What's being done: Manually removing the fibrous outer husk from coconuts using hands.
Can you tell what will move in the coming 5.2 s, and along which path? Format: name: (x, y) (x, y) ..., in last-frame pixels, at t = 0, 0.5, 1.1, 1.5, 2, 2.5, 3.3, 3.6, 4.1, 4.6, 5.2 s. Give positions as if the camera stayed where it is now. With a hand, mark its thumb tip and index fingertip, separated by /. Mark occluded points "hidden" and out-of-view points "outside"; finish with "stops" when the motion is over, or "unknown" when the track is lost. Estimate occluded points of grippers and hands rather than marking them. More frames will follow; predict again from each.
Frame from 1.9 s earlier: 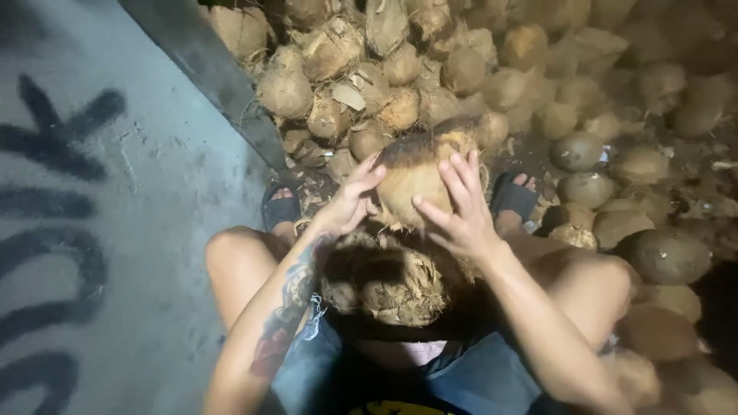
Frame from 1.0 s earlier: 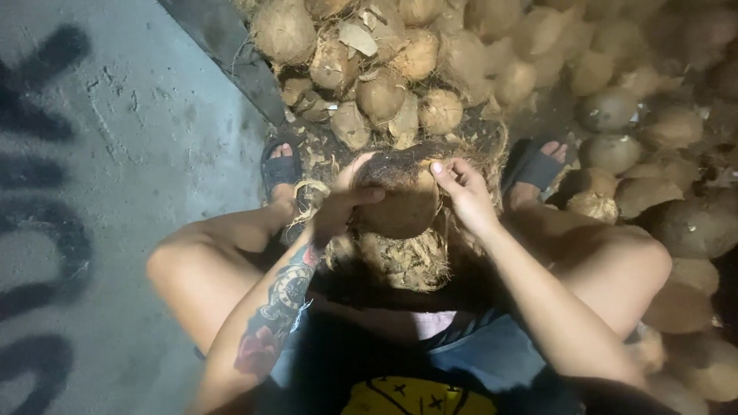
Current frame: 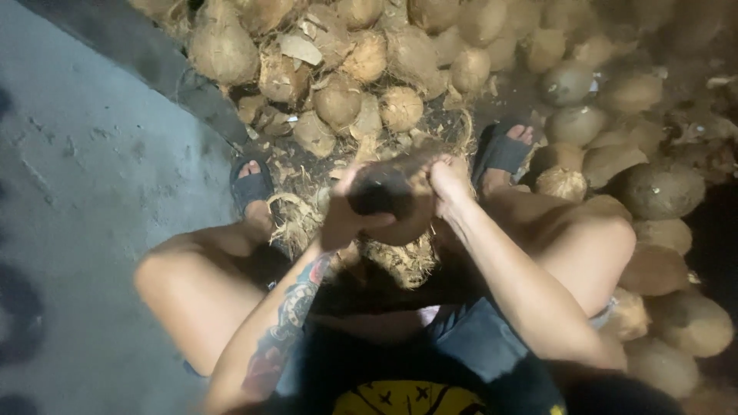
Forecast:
brown coconut with dark husk patch: (394, 199) (391, 174) (387, 150) (373, 164) (358, 145) (287, 113) (379, 189) (388, 190) (385, 201) (378, 194) (378, 189)
left hand: (404, 220)/(377, 156) (373, 180)/(347, 151) (360, 157)/(375, 149) (367, 158)/(341, 172) (350, 139)/(316, 144) (256, 113)/(268, 115) (390, 235)/(375, 154) (399, 235)/(379, 162) (395, 254)/(387, 177) (389, 238)/(370, 162) (402, 231)/(365, 157)
right hand: (430, 166)/(424, 167) (458, 139)/(456, 152) (438, 123)/(421, 124) (413, 139)/(406, 162) (418, 164)/(411, 180) (422, 175)/(424, 182) (411, 155)/(413, 163) (407, 144)/(412, 156) (399, 157)/(409, 161) (401, 153)/(409, 159) (439, 139)/(432, 151)

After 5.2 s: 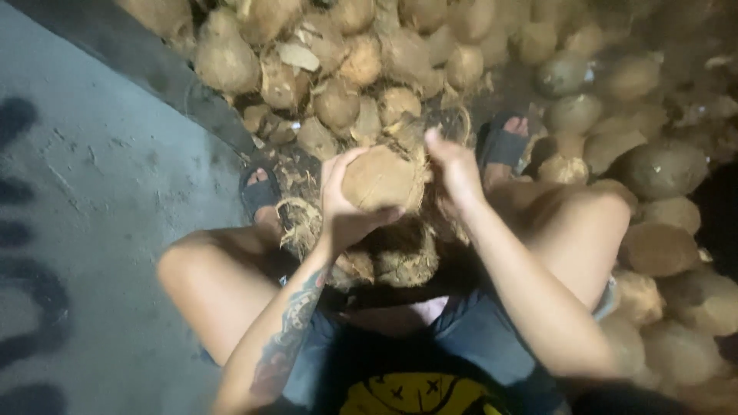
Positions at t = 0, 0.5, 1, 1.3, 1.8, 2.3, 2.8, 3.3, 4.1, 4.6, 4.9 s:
brown coconut with dark husk patch: (379, 180) (391, 183) (389, 181) (392, 183) (396, 191) (418, 183) (439, 196) (357, 193) (338, 177) (356, 179) (362, 181)
left hand: (405, 219)/(365, 150) (410, 220)/(381, 162) (429, 211)/(384, 150) (411, 204)/(386, 166) (401, 221)/(389, 149) (398, 207)/(397, 146) (439, 204)/(401, 158) (351, 189)/(351, 199) (300, 169)/(326, 150) (316, 165)/(342, 157) (334, 181)/(338, 173)
right hand: (435, 129)/(431, 143) (424, 148)/(417, 152) (404, 145)/(414, 155) (424, 143)/(424, 150) (417, 116)/(410, 150) (518, 86)/(489, 137) (547, 78)/(559, 45) (668, 16)/(663, 9) (374, 152)/(372, 138) (392, 150)/(396, 128) (404, 143)/(408, 151)

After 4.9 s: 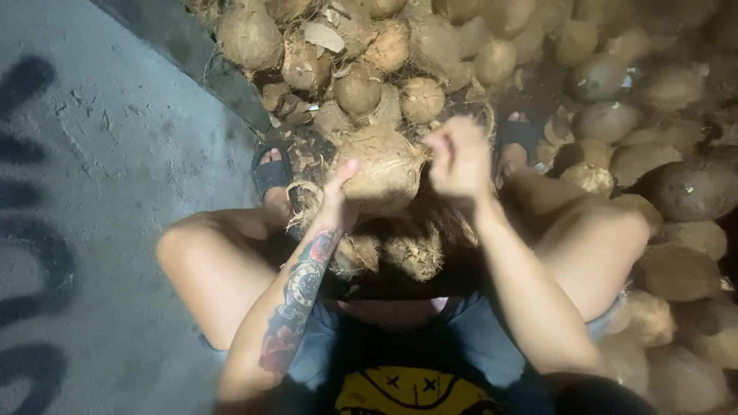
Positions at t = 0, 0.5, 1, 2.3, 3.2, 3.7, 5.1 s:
brown coconut with dark husk patch: (376, 171) (377, 172) (374, 169) (387, 199) (328, 161) (365, 179) (361, 167)
left hand: (347, 168)/(352, 160) (385, 169)/(352, 140) (379, 169)/(340, 133) (403, 225)/(384, 162) (288, 146)/(316, 148) (340, 154)/(333, 171) (327, 158)/(315, 158)
right hand: (424, 136)/(426, 145) (388, 159)/(399, 166) (387, 160)/(393, 147) (434, 170)/(440, 169) (430, 195)/(445, 177) (370, 194)/(378, 192) (435, 205)/(441, 175)

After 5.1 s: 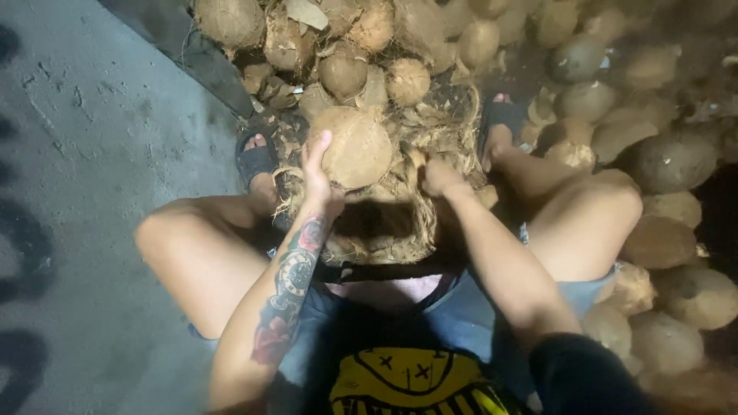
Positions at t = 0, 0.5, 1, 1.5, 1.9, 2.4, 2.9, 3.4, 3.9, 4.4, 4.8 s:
brown coconut with dark husk patch: (349, 148) (383, 141) (719, 192) (697, 313) (659, 305) stops
left hand: (314, 137)/(302, 140) (353, 127)/(347, 117) (606, 154)/(628, 107) (712, 271)/(663, 255) (664, 265)/(641, 265) (609, 186)/(626, 153) (370, 62)/(377, 41) (331, 77)/(323, 57) (311, 117)/(318, 88) (358, 96)/(348, 81) (397, 86)/(388, 61)
right hand: (423, 188)/(428, 158) (362, 169)/(403, 107) (622, 205)/outside (612, 302)/(718, 319) (592, 298)/(687, 311) (597, 316)/(664, 332) (630, 138)/(649, 111) (424, 107)/(439, 104) (395, 101)/(428, 90) (415, 95)/(448, 71) (389, 136)/(411, 73)

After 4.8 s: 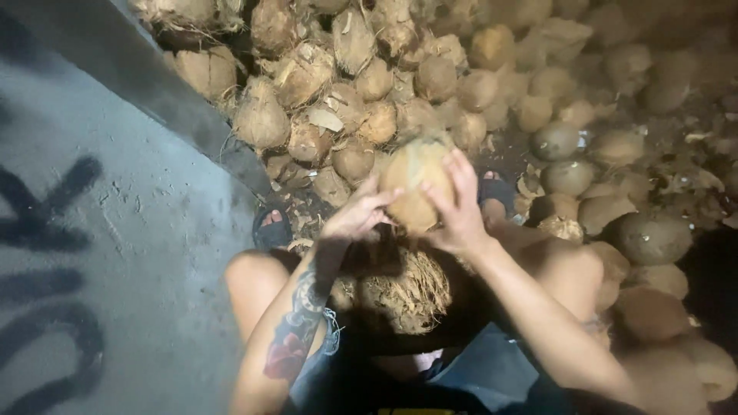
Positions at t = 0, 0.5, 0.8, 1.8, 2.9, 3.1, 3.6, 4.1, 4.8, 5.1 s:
pale round coconut with grey marks: (417, 184) (390, 206) (396, 220) (404, 207) (404, 206) (413, 195) (404, 183) (382, 189) (322, 165) (351, 183)
left hand: (405, 187)/(395, 161) (393, 239)/(376, 164) (396, 250)/(389, 185) (396, 237)/(394, 172) (418, 209)/(374, 169) (422, 198)/(385, 190) (399, 172)/(378, 171) (402, 180)/(374, 183) (338, 160)/(294, 156) (369, 209)/(331, 149)
right hand: (399, 226)/(417, 182) (432, 200)/(445, 164) (420, 198)/(426, 185) (432, 172)/(433, 163) (429, 183)/(428, 188) (446, 166)/(442, 164) (467, 172)/(457, 167) (440, 187)/(435, 190) (453, 245)/(449, 248) (431, 285)/(432, 279)

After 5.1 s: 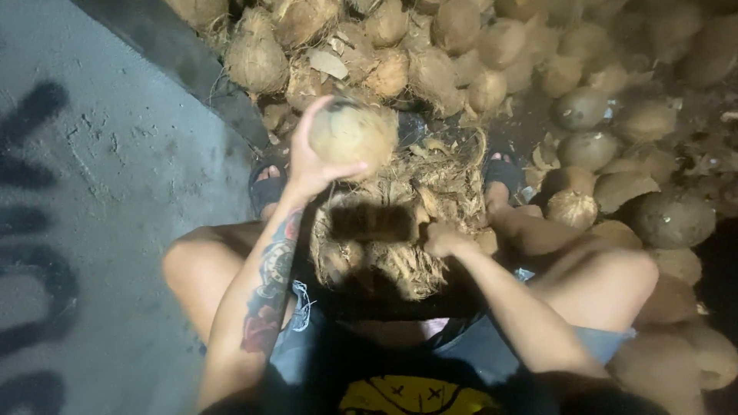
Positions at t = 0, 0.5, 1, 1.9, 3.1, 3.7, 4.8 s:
pale round coconut with grey marks: (352, 138) (387, 187) (389, 185) (558, 109) (685, 221) hidden hidden
left hand: (370, 169)/(332, 98) (390, 225)/(395, 153) (393, 226)/(399, 150) (550, 117)/(534, 43) (552, 119)/(555, 109) (531, 107)/(534, 92) (307, 141)/(304, 123)
right hand: (430, 255)/(431, 249) (408, 171)/(415, 161) (432, 180)/(432, 186) (545, 130)/(603, 106) (665, 211)/(699, 229) (723, 205)/(713, 210) (443, 139)/(450, 134)

